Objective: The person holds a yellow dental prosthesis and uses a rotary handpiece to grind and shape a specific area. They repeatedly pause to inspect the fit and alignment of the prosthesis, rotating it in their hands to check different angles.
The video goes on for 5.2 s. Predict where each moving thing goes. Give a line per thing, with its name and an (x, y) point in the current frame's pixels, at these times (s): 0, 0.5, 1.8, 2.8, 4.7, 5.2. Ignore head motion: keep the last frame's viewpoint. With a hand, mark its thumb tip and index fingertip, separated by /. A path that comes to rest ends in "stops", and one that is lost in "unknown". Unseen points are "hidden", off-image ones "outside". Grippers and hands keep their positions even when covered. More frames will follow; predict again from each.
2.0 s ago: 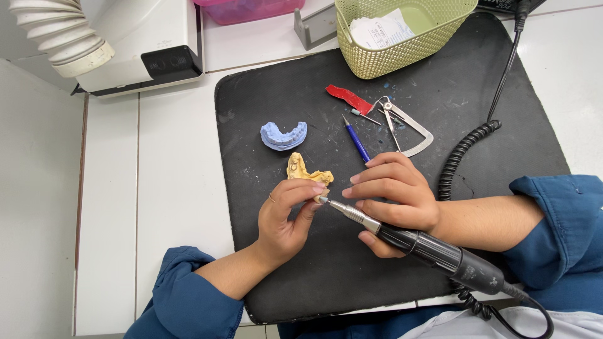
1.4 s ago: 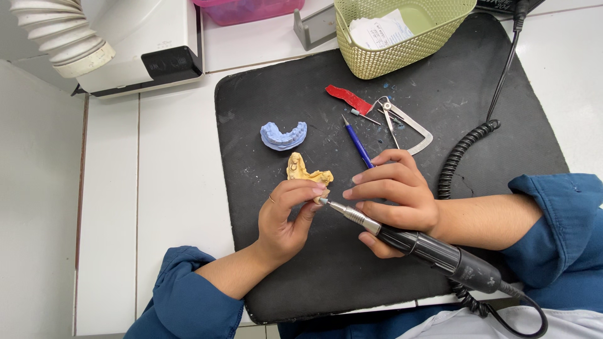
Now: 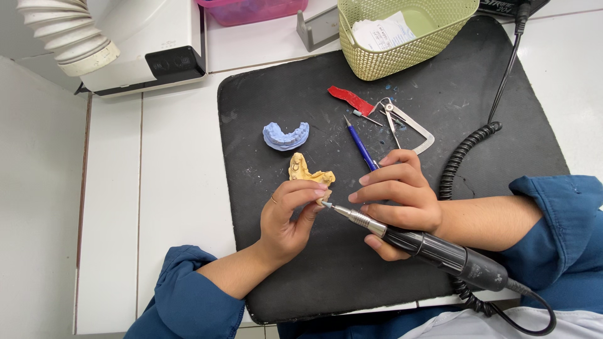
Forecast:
black and silver rotary handpiece: (424, 246) (425, 245) (427, 248) (453, 240) (404, 207) (407, 187)
right hand: (368, 235)/(368, 213) (368, 234)/(368, 212) (368, 235)/(370, 213) (407, 246)/(393, 208) (367, 201)/(366, 179) (371, 186)/(369, 167)

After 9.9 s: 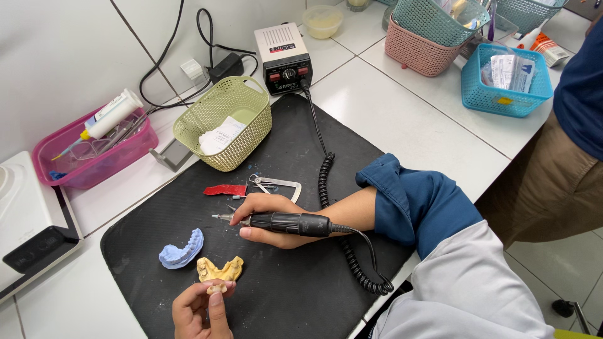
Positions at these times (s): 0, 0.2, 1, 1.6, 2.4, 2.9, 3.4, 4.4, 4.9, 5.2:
black and silver rotary handpiece: (276, 222) (276, 222) (276, 222) (276, 223) (276, 223) (276, 223) (276, 221) (298, 258) (302, 263) (304, 265)
left hand: (213, 290)/(205, 283) (213, 290)/(205, 283) (211, 290)/(203, 284) (211, 291)/(201, 284) (210, 291)/(201, 284) (210, 291)/(201, 285) (214, 291)/(205, 284) (224, 289)/(215, 279) (230, 290)/(219, 279) (229, 290)/(219, 283)
right hand: (244, 235)/(235, 224) (245, 235)/(235, 224) (245, 236)/(235, 224) (244, 236)/(235, 226) (245, 237)/(235, 225) (245, 236)/(235, 225) (245, 233)/(235, 222) (276, 280)/(255, 268) (276, 286)/(253, 274) (277, 288)/(253, 276)

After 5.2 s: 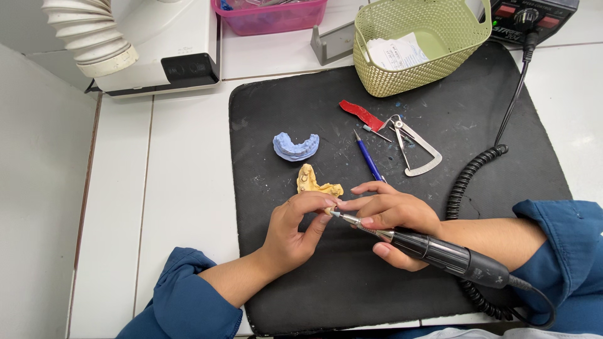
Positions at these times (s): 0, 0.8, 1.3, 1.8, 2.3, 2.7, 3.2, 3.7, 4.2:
right hand: (377, 245)/(367, 223) (375, 246)/(366, 223) (370, 244)/(368, 223) (376, 245)/(367, 222) (369, 243)/(367, 222) (375, 243)/(370, 222) (364, 246)/(361, 224) stops

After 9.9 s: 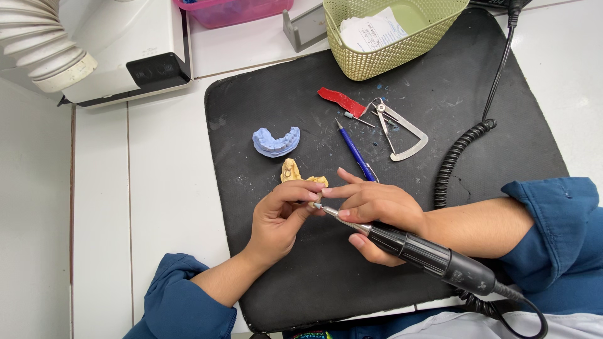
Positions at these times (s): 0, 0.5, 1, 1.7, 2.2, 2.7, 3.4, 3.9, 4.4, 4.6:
black and silver rotary handpiece: (409, 248) (413, 245) (411, 248) (413, 249) (412, 249) (411, 247) (402, 242) (417, 228) (368, 206) (354, 205)
small yellowish dental prosthesis: (314, 204) (313, 204) (313, 203) (313, 204) (313, 206) (313, 204) (300, 203) (301, 194) (292, 173) (297, 178)
left hand: (312, 207)/(315, 197) (312, 207)/(314, 198) (312, 207)/(313, 197) (312, 208)/(313, 199) (311, 209)/(312, 201) (312, 207)/(313, 199) (301, 205)/(303, 196) (295, 197)/(295, 181) (291, 184)/(287, 177) (298, 188)/(289, 183)
right hand: (353, 234)/(345, 216) (356, 234)/(348, 218) (355, 236)/(347, 220) (358, 236)/(349, 220) (356, 236)/(349, 220) (356, 235)/(347, 218) (357, 241)/(350, 226) (371, 219)/(368, 197) (350, 172)/(343, 164) (348, 177)/(335, 163)

